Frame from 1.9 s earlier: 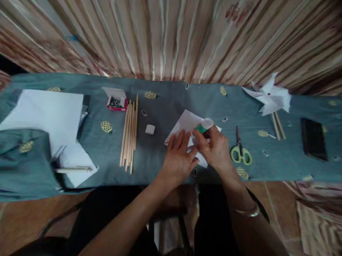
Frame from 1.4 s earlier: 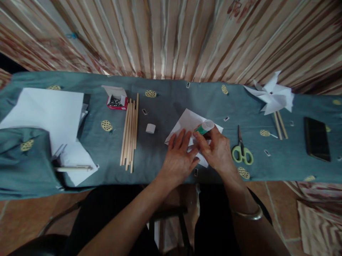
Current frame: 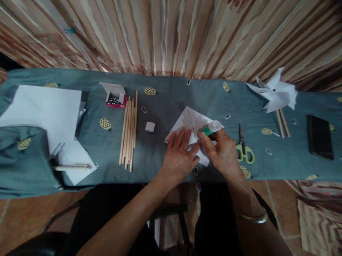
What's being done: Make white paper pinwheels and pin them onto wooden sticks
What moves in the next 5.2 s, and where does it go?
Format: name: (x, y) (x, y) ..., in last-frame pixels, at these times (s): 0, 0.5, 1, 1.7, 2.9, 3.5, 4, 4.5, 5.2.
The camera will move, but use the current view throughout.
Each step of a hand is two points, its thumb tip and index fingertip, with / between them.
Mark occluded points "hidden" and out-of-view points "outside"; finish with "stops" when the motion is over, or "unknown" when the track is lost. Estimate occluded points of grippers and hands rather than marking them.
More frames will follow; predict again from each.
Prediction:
green and white glue stick: (209, 129) (211, 127) (210, 125) (207, 123) (233, 127) (231, 133) (199, 135) (193, 137) (183, 142)
white glue stick cap: (150, 127) (150, 127) (150, 127) (150, 127) (150, 127) (150, 125) (170, 135) (170, 138) (167, 147)
left hand: (198, 158)/(199, 145) (198, 158)/(199, 146) (198, 158)/(199, 145) (198, 158)/(199, 145) (195, 156)/(199, 140) (152, 128)/(153, 119) (170, 141)/(173, 131) (170, 143)/(174, 133) (177, 149)/(177, 140)
right hand: (200, 134)/(203, 131) (201, 133)/(204, 130) (200, 130)/(203, 128) (197, 129)/(200, 127) (237, 122)/(228, 124) (240, 125)/(226, 128) (206, 134)/(204, 132) (197, 137)/(197, 134) (189, 142)/(185, 141)

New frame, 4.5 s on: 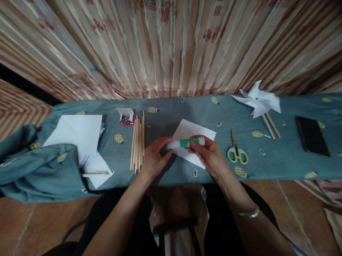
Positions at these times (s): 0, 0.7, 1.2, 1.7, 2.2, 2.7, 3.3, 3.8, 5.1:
green and white glue stick: (188, 143) (181, 148) (160, 136) stops
white glue stick cap: (170, 145) (168, 153) (159, 147) (151, 142) stops
left hand: (171, 149)/(174, 141) (177, 154)/(176, 146) (163, 145)/(158, 132) (191, 161)/(192, 155) (191, 157)/(191, 158) (191, 160)/(195, 157) (190, 158)/(194, 157) stops
right hand: (190, 143)/(191, 140) (183, 146)/(182, 147) (211, 143)/(208, 141) (210, 156)/(199, 152) (203, 157)/(198, 153) (197, 152)/(196, 153) (199, 153)/(196, 152) (203, 156)/(192, 149) (200, 155)/(190, 144)

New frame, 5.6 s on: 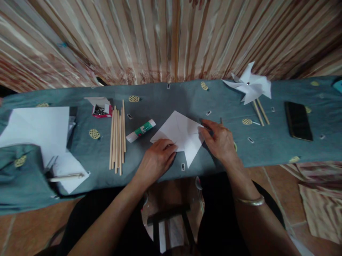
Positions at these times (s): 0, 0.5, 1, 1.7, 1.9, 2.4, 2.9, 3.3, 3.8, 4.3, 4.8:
left hand: (174, 153)/(178, 150) (169, 143)/(175, 139) (186, 161)/(186, 158) (182, 158)/(185, 149) (182, 160)/(187, 154) (182, 159)/(185, 156) stops
right hand: (201, 129)/(199, 122) (200, 150)/(199, 140) (202, 148)/(202, 138) (189, 147)/(188, 147) (188, 144)/(186, 145) (186, 143)/(184, 145) (185, 142)/(184, 145) (186, 142)/(181, 142) (185, 145)/(175, 142) (185, 149)/(176, 143) (193, 132)/(189, 118)

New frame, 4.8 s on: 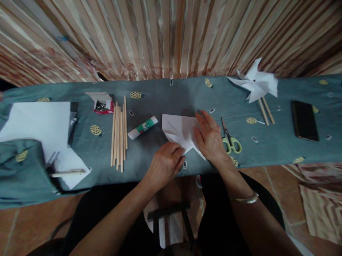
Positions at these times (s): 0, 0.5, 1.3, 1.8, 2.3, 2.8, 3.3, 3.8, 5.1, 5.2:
left hand: (184, 157)/(185, 152) (175, 154)/(180, 152) (182, 154)/(187, 147) (186, 157)/(186, 158) (186, 166)/(186, 166) (186, 166)/(190, 160) stops
right hand: (196, 129)/(192, 116) (200, 125)/(198, 118) (206, 134)/(201, 130) (212, 140)/(201, 135) (197, 149)/(196, 149) (191, 144)/(189, 145) (191, 144)/(188, 145) (191, 143)/(188, 145) (189, 152)/(179, 144) (191, 151)/(180, 145)

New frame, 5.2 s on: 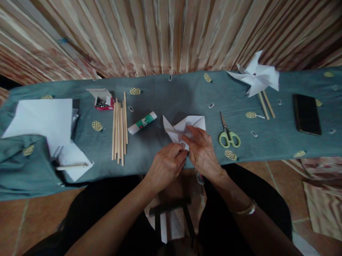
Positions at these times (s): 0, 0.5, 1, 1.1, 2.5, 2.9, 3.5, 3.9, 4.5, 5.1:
left hand: (184, 157)/(186, 155) (176, 151)/(180, 147) (169, 139)/(177, 134) (177, 145)/(185, 140) (186, 157)/(186, 156) (188, 158)/(194, 151) (188, 156)/(194, 150) stops
right hand: (189, 145)/(178, 139) (201, 125)/(198, 112) (206, 137)/(204, 132) (207, 138)/(205, 135) (200, 142)/(199, 140) (194, 138)/(192, 139) (193, 138)/(190, 140) (193, 139)/(190, 141) (195, 142)/(185, 136) (194, 142)/(183, 136)

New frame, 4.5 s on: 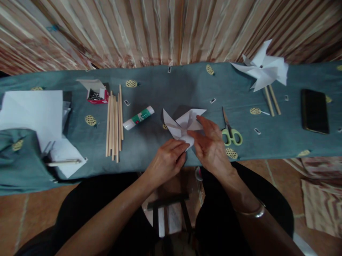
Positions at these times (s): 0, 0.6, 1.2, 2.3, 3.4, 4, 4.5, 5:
white paper square for a pinwheel: (183, 129) (183, 129) (183, 129) (181, 129) (184, 124) (174, 123) (172, 125) (179, 127)
left hand: (185, 153)/(192, 147) (185, 153)/(192, 147) (185, 152)/(192, 147) (167, 130)/(165, 125) (179, 121)/(181, 121) (181, 129)/(174, 121) (175, 130)/(172, 123) (175, 129)/(170, 120)
right hand: (194, 139)/(184, 133) (193, 139)/(182, 132) (194, 141)/(180, 134) (189, 137)/(182, 135) (191, 137)/(182, 127) (170, 160)/(176, 125) (166, 162)/(171, 128) (190, 129)/(188, 119)

